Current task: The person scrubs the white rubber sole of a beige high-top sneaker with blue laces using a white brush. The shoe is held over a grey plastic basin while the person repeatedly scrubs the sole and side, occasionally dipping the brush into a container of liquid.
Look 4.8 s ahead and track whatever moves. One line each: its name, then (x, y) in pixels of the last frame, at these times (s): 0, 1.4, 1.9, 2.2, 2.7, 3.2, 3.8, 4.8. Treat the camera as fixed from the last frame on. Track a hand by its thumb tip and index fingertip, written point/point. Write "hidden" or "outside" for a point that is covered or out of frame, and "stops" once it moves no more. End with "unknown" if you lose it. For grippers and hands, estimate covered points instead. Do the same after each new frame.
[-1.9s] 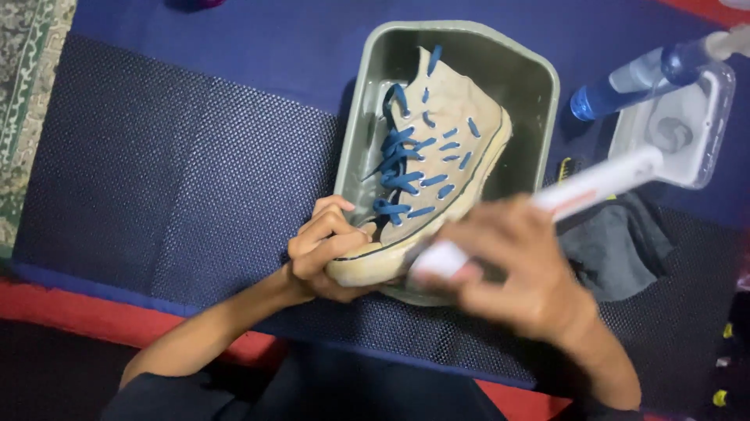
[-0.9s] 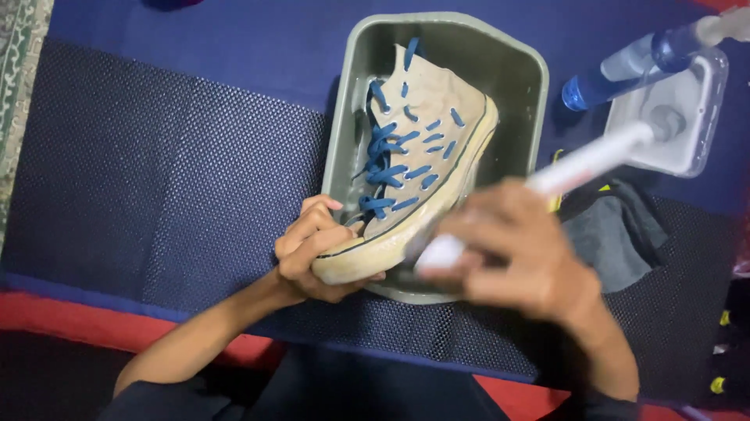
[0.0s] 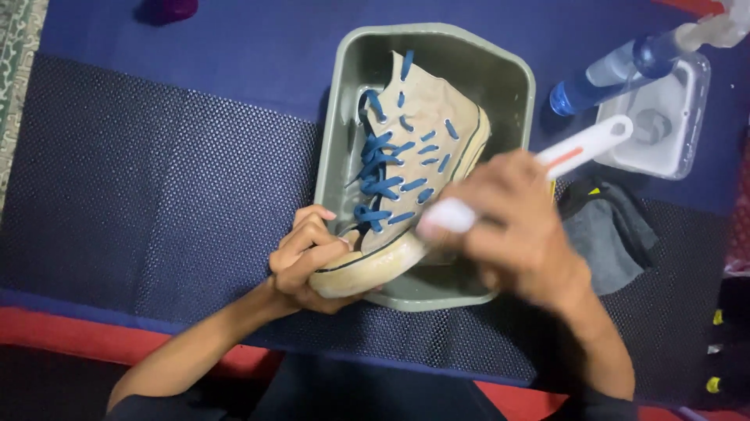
beige high-top sneaker with blue laces: (414, 181) (414, 181) (413, 178) (414, 178) (410, 177) (374, 191) (375, 195) (382, 195)
white brush with orange stripe: (527, 172) (526, 163) (535, 159) (547, 154) (569, 149) (567, 145) (540, 200) (525, 190)
left hand: (377, 284)/(347, 248) (378, 281)/(348, 246) (375, 278)/(349, 245) (374, 277)/(347, 244) (374, 276)/(348, 242) (319, 261)/(297, 226) (319, 265)/(299, 238) (341, 275)/(310, 243)
right hand: (459, 261)/(426, 223) (472, 223)/(458, 231) (495, 189)/(488, 203) (494, 167)/(487, 168) (501, 145)/(488, 137) (500, 137)/(503, 112) (463, 194)/(452, 177) (461, 184)/(456, 164)

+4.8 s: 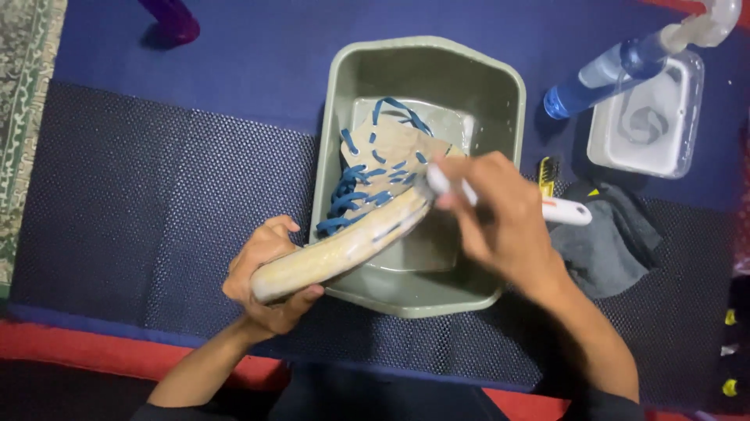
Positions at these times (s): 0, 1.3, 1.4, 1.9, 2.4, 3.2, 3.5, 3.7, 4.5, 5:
beige high-top sneaker with blue laces: (369, 207) (377, 210) (383, 210) (385, 210) (381, 206) stops
white brush with orange stripe: (507, 199) (494, 175) (495, 202) (502, 203) (729, 172) (672, 150) (680, 148) (668, 152) (661, 149) (662, 150)
left hand: (329, 287)/(300, 256) (335, 294)/(314, 261) (342, 298)/(318, 267) (348, 306)/(330, 272) (345, 302)/(320, 264) (344, 300)/(314, 258) stops
right hand: (445, 193)/(437, 175) (445, 214)/(427, 208) (425, 272)/(405, 262) (427, 259)/(406, 246) (635, 138)/(677, 112) (655, 158)/(677, 131) (685, 157)/(690, 143) (661, 156)/(672, 148) (646, 151)/(659, 144) (652, 158)/(664, 151)

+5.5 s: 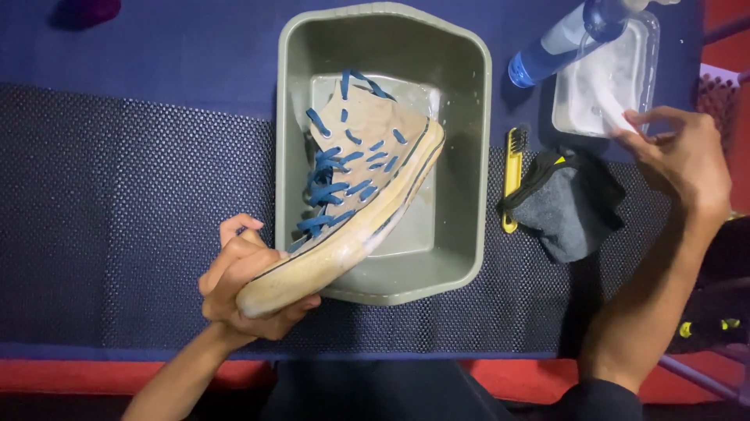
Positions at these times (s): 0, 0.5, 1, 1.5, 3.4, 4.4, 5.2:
white brush with orange stripe: (622, 122) (617, 116) (618, 116) (618, 117) hidden (693, 94) (681, 171)
right hand: (610, 127)/(624, 125) (604, 120)/(616, 110) (607, 126)/(621, 115) (611, 127)/(623, 120) (703, 123)/(714, 91) (682, 122)/(683, 114) (725, 156)/(683, 146)

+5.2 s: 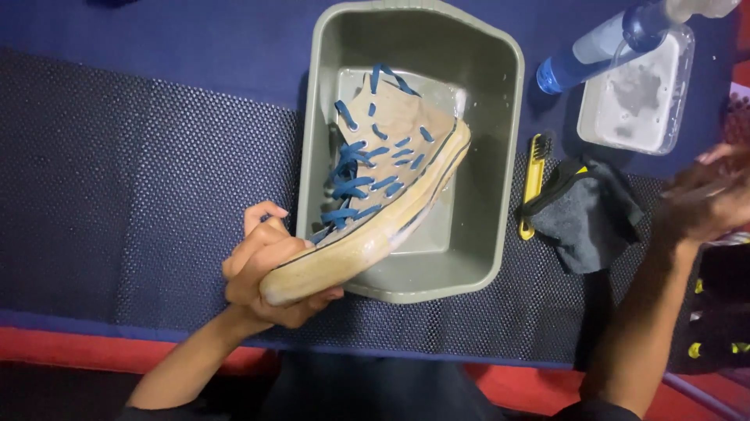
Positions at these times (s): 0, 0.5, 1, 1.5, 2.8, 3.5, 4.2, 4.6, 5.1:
white brush with orange stripe: (709, 187) (651, 156) (535, 206) (527, 188) (500, 171) (493, 180) (504, 169) (492, 190) (500, 167)
right hand: outside/(713, 161) (627, 147)/(646, 84) (455, 177)/(476, 152) (460, 180)/(461, 167) (452, 280)/(414, 223) (430, 247)/(408, 234) (453, 241)/(437, 214) (426, 264)/(414, 247) (465, 211)/(444, 190)

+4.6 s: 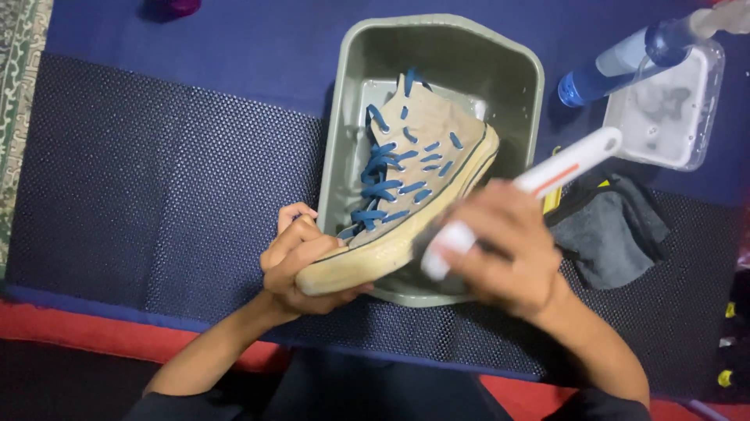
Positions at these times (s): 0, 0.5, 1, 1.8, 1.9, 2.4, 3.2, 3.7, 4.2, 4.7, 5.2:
white brush with orange stripe: (523, 193) (529, 172) (533, 185) (542, 187) (535, 181) (544, 203) (543, 173) (523, 188) (514, 213) (478, 199) (447, 214)
left hand: (370, 285)/(341, 244) (372, 281)/(343, 241) (368, 281)/(339, 243) (368, 284)/(344, 244) (370, 283)/(342, 243) (368, 281)/(340, 242) (371, 282)/(344, 244) (374, 288)/(342, 241) (367, 291)/(343, 240) (343, 275)/(348, 244) (343, 248)/(348, 246)
right hand: (454, 263)/(443, 246) (493, 214)/(472, 193) (476, 193)/(471, 177) (483, 220)/(471, 202) (484, 196)/(471, 181) (483, 190)/(490, 168) (481, 206)/(461, 184) (403, 261)/(411, 254) (370, 292)/(365, 288) (350, 286)/(340, 282) (319, 298)/(295, 294)

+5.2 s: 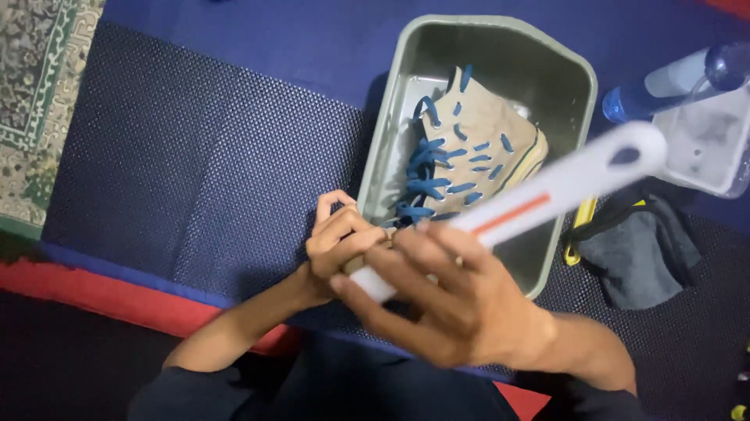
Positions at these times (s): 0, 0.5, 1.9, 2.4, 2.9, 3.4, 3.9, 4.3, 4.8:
beige high-top sneaker with blue laces: (458, 180) (461, 186) (498, 174) (497, 178) (493, 177) stops
white brush with orange stripe: (504, 215) (564, 251) (577, 327) (582, 302) (585, 298) (578, 322) (564, 326) (583, 297) (566, 318)
left hand: (381, 240)/(385, 238) (405, 273)/(392, 248) (462, 269)/(467, 257) (447, 250)/(474, 259) (445, 268)/(466, 258) (452, 263)/(465, 256) (451, 266)/(462, 260) (454, 277)/(463, 260) (457, 302)/(461, 260)
right hand: (366, 286)/(343, 280) (412, 300)/(413, 289) (462, 340)/(450, 342) (481, 312)/(476, 322) (501, 314)/(496, 308) (466, 321)/(486, 345) (474, 338)/(445, 335) (495, 323)/(492, 310) (457, 327)/(480, 339)

